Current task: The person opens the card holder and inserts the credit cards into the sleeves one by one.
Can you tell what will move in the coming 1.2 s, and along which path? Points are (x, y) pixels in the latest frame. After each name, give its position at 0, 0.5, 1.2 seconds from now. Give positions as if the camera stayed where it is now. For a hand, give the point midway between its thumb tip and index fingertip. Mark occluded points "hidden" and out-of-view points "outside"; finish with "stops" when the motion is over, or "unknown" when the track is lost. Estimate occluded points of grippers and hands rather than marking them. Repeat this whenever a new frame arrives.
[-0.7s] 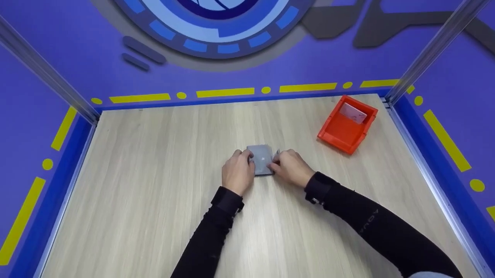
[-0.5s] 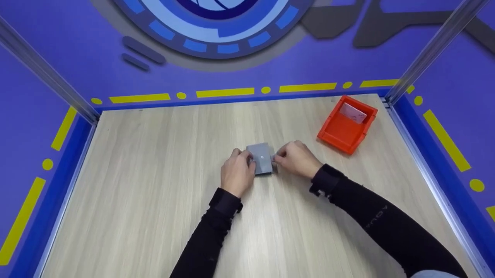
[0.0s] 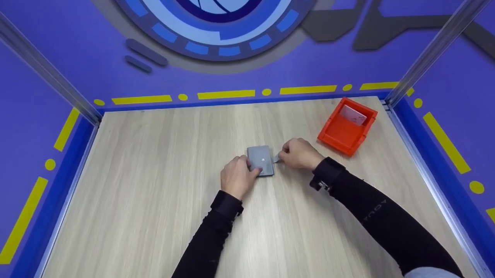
right hand: (284, 160) (274, 160) (267, 164)

